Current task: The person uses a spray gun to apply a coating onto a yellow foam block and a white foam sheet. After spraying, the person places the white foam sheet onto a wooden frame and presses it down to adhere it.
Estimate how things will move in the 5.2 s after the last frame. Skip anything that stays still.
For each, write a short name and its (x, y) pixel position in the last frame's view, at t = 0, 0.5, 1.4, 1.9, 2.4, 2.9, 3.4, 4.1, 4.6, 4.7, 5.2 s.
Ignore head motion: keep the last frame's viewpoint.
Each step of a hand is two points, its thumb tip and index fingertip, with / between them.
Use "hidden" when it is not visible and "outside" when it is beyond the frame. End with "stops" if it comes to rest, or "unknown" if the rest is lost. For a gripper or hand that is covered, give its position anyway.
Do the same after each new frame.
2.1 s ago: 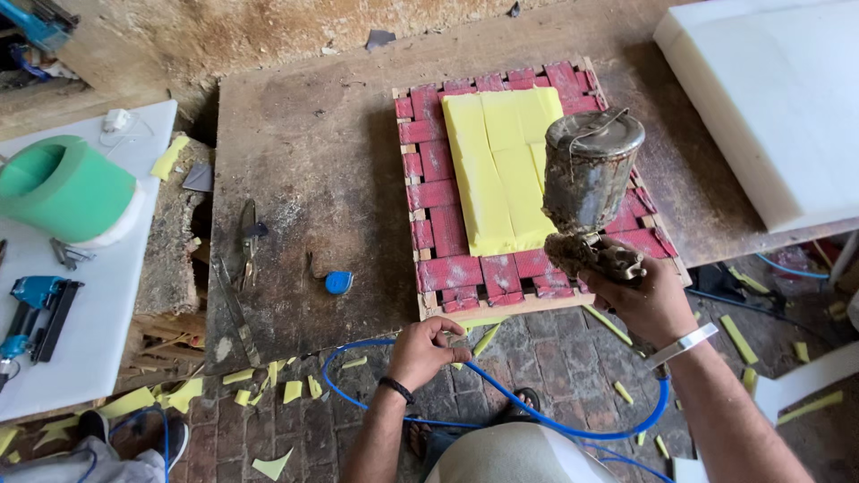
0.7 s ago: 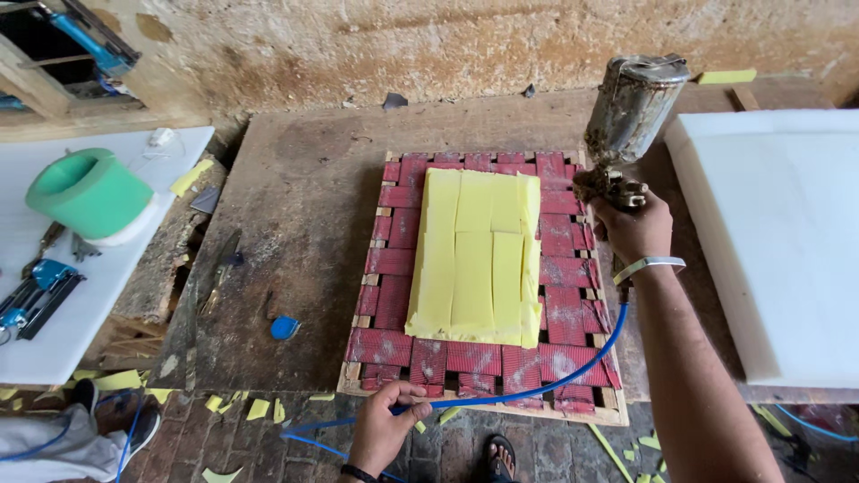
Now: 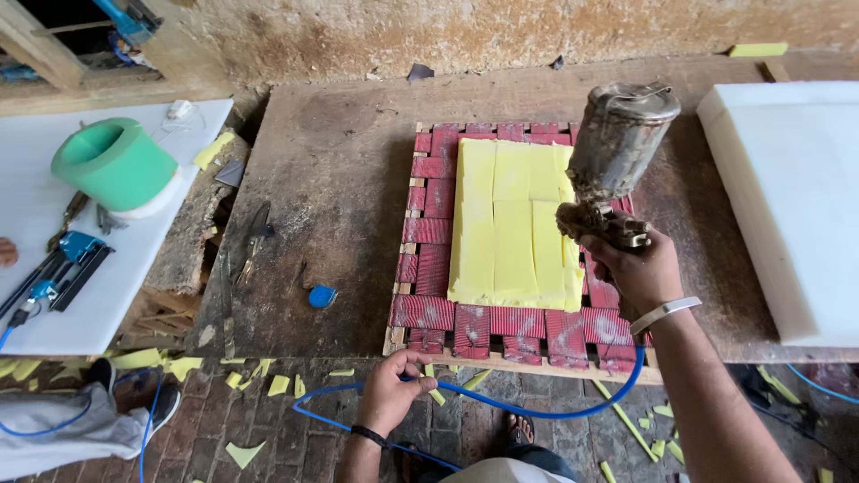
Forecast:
metal spray gun with cup: (613, 169) (637, 285) (692, 208) (660, 274) (703, 182) (550, 184) (521, 176) (527, 296) (710, 395) (761, 411) (842, 393)
blue air hose: (478, 397) (435, 428) (473, 395) (482, 412) (458, 381) (419, 394) (394, 398) (403, 445) (438, 478) (450, 479) outside
left hand: (435, 382)/(429, 364) (415, 399)/(417, 371) (438, 375)/(434, 352) (457, 385)/(458, 360) (427, 368)/(422, 350) (387, 376)/(380, 358) (366, 384)/(360, 365) (381, 413)/(381, 384) (419, 441)/(425, 410) (434, 441)/(438, 411) (523, 441)/(523, 408)
right hand: (584, 240)/(592, 229) (588, 355)/(600, 346) (634, 274)/(661, 247) (630, 348)/(636, 335) (641, 249)/(665, 228) (527, 252)/(532, 238) (499, 248)/(519, 221) (509, 372)/(516, 354) (637, 451)/(668, 433) (667, 456)/(697, 435) (770, 455)/(779, 414)

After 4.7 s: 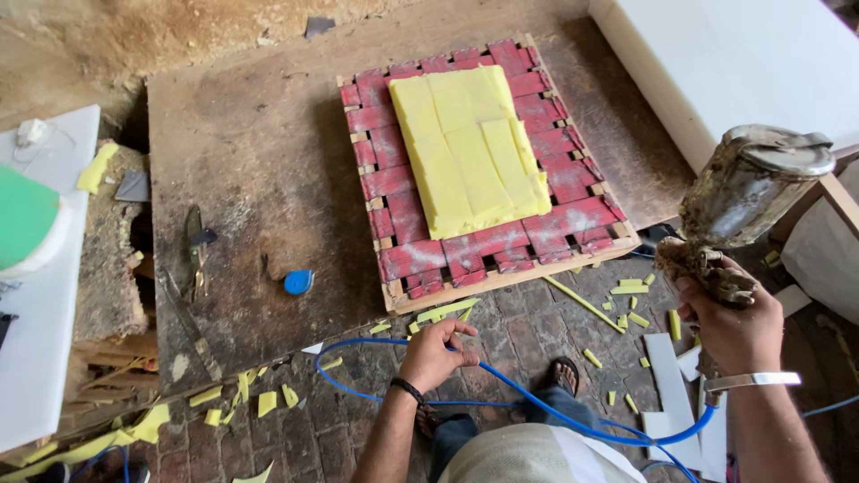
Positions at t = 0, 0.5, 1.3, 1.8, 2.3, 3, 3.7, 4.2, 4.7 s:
metal spray gun with cup: (742, 211) (785, 182) (769, 173) (853, 60) (811, 10) outside outside outside outside
blue air hose: (510, 382) (605, 351) (674, 335) (695, 284) (745, 231) (754, 195) (797, 159) (818, 153) (823, 158)
left hand: (478, 362)/(471, 336) (554, 331)/(544, 304) (621, 321)/(614, 297) (605, 285)/(596, 278) (669, 258)/(650, 255) (685, 227)/(662, 227) (682, 225)/(662, 229) (691, 230)/(671, 232) (684, 225)/(671, 237)
right hand: (684, 277)/(698, 254) (751, 248)/(744, 219) (770, 238)/(759, 211) (819, 119)/(804, 113) (798, 68)/(790, 51) (803, 16)/outside outside outside outside

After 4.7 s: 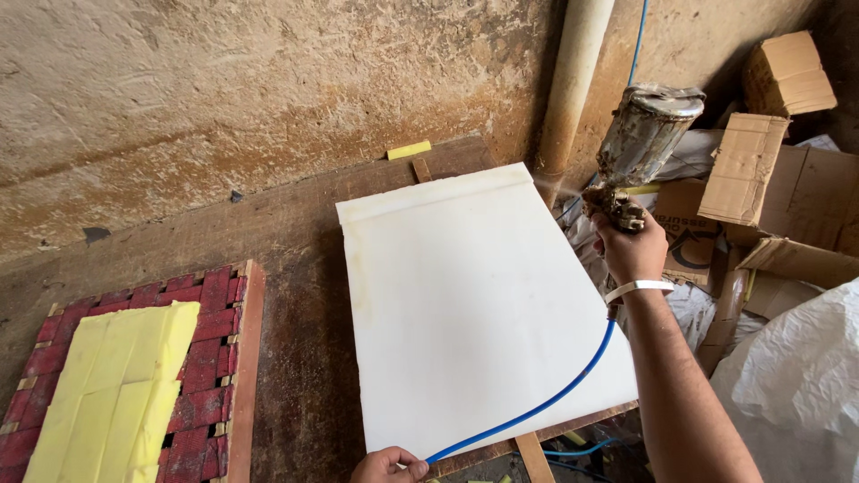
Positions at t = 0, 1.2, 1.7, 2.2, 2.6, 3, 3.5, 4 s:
metal spray gun with cup: (640, 157) (483, 254) (454, 359) (528, 438) (616, 458) (715, 451) (768, 390) (708, 238)
blue air hose: (537, 409) outside outside outside outside outside outside (572, 475)
left hand: (421, 460)/(416, 469) outside outside outside outside outside outside (435, 457)/(428, 459)
right hand: (598, 215)/(607, 203) (486, 328)/(486, 299) (455, 445)/(464, 404) outside/(512, 482) outside outside/(668, 480) (698, 447)/(714, 420) (655, 302)/(671, 280)

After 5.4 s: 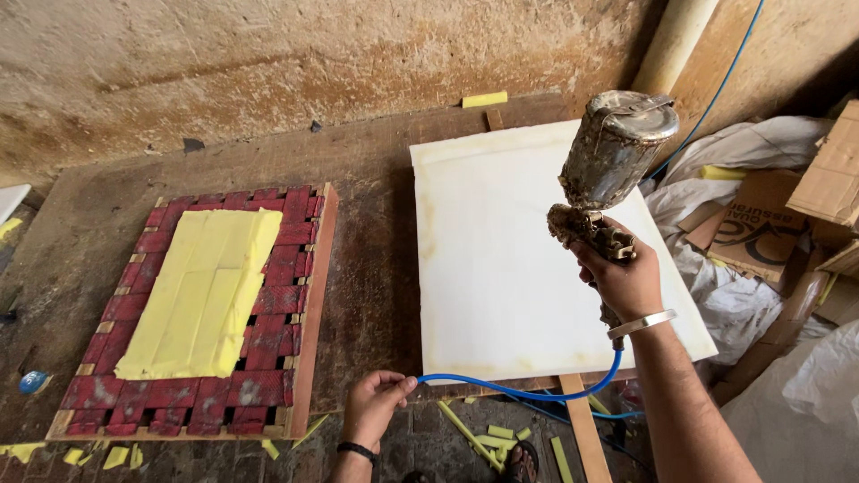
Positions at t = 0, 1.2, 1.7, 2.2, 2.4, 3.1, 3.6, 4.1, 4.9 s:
metal spray gun with cup: (607, 174) (644, 285) (599, 312) (644, 275) (657, 247) (666, 316) (697, 291) (737, 260) (769, 297)
blue air hose: (521, 393) (459, 412) (475, 426) (467, 414) (472, 410) (478, 422) (479, 419) (493, 412) (509, 418)
left hand: (410, 378)/(404, 383) (403, 383)/(399, 383) (438, 390)/(430, 376) (421, 383)/(417, 376) (415, 376)/(409, 374) (440, 390)/(431, 377) (433, 387)/(424, 378) (430, 384)/(422, 380) (451, 374)/(441, 367)
right hand: (574, 244)/(583, 221) (580, 342)/(598, 322) (580, 386)/(597, 354) (594, 346)/(613, 316) (598, 316)/(620, 286) (623, 378)/(654, 356) (632, 355)/(648, 329) (652, 317)/(682, 294) (678, 350)/(690, 327)

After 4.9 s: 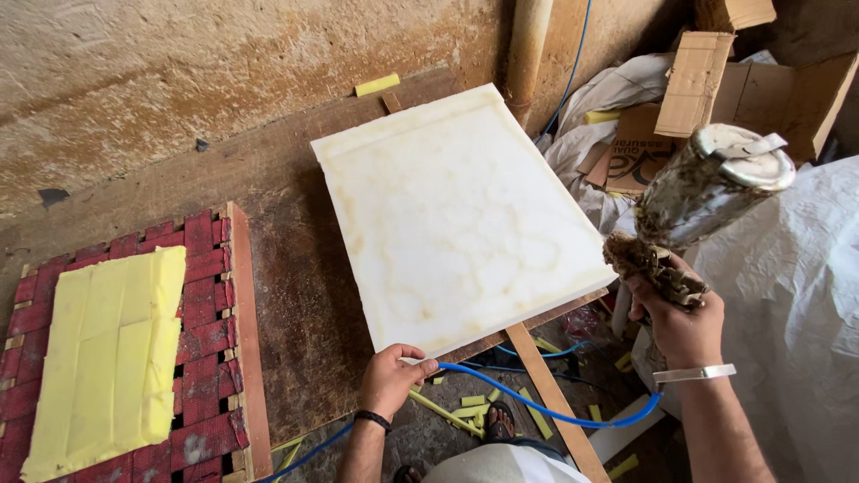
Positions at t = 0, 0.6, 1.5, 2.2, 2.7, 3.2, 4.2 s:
metal spray gun with cup: (701, 211) (711, 207) (707, 189) (656, 287) (560, 240) (518, 263) (568, 240)
blue air hose: (502, 388) (508, 381) (533, 384) (506, 423) (450, 413) (445, 422) (467, 404)
left hand: (434, 363)/(423, 359) (451, 363)/(441, 359) (449, 369)/(439, 367) (461, 387)/(448, 377) (412, 403)/(401, 399) (415, 414)/(403, 405) (413, 387)/(404, 383)
right hand: (637, 279)/(641, 256) (654, 274)/(665, 253) (648, 256)/(675, 229) (624, 358)/(642, 325) (540, 319)/(548, 284) (528, 339)/(532, 303) (557, 307)/(567, 270)

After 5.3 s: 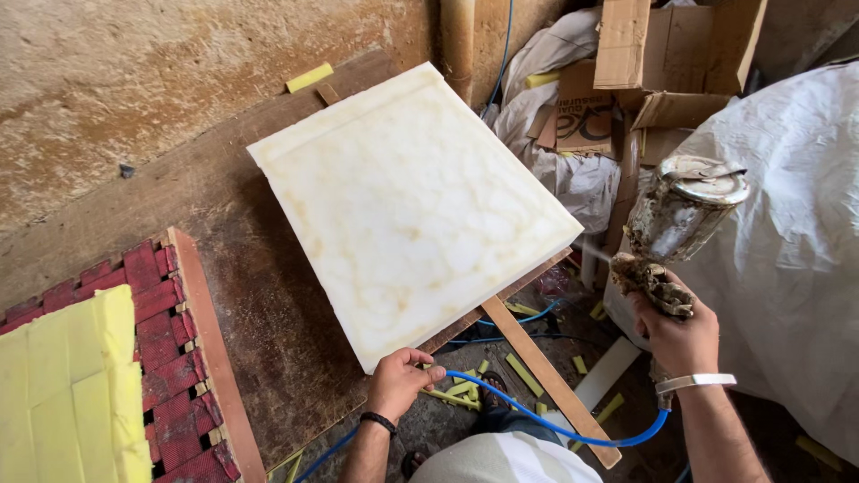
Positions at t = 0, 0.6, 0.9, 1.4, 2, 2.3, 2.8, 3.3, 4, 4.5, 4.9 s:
metal spray gun with cup: (675, 231) (632, 140) (617, 83) (507, 93) (481, 243) (512, 283) (169, 438) outside outside outside outside
blue air hose: (502, 396) (532, 365) (526, 329) (507, 340) (436, 476) outside outside outside outside outside outside
left hand: (444, 370)/(433, 363) (423, 374)/(413, 373) (418, 383)/(414, 386) (410, 423)/(406, 429) outside/(380, 479) outside outside outside outside outside outside
right hand: (636, 295)/(644, 269) (593, 211)/(605, 183) (576, 156)/(586, 133) (498, 168)/(500, 138) (501, 312)/(496, 285) (495, 365)/(493, 330) outside/(205, 482) outside outside outside outside

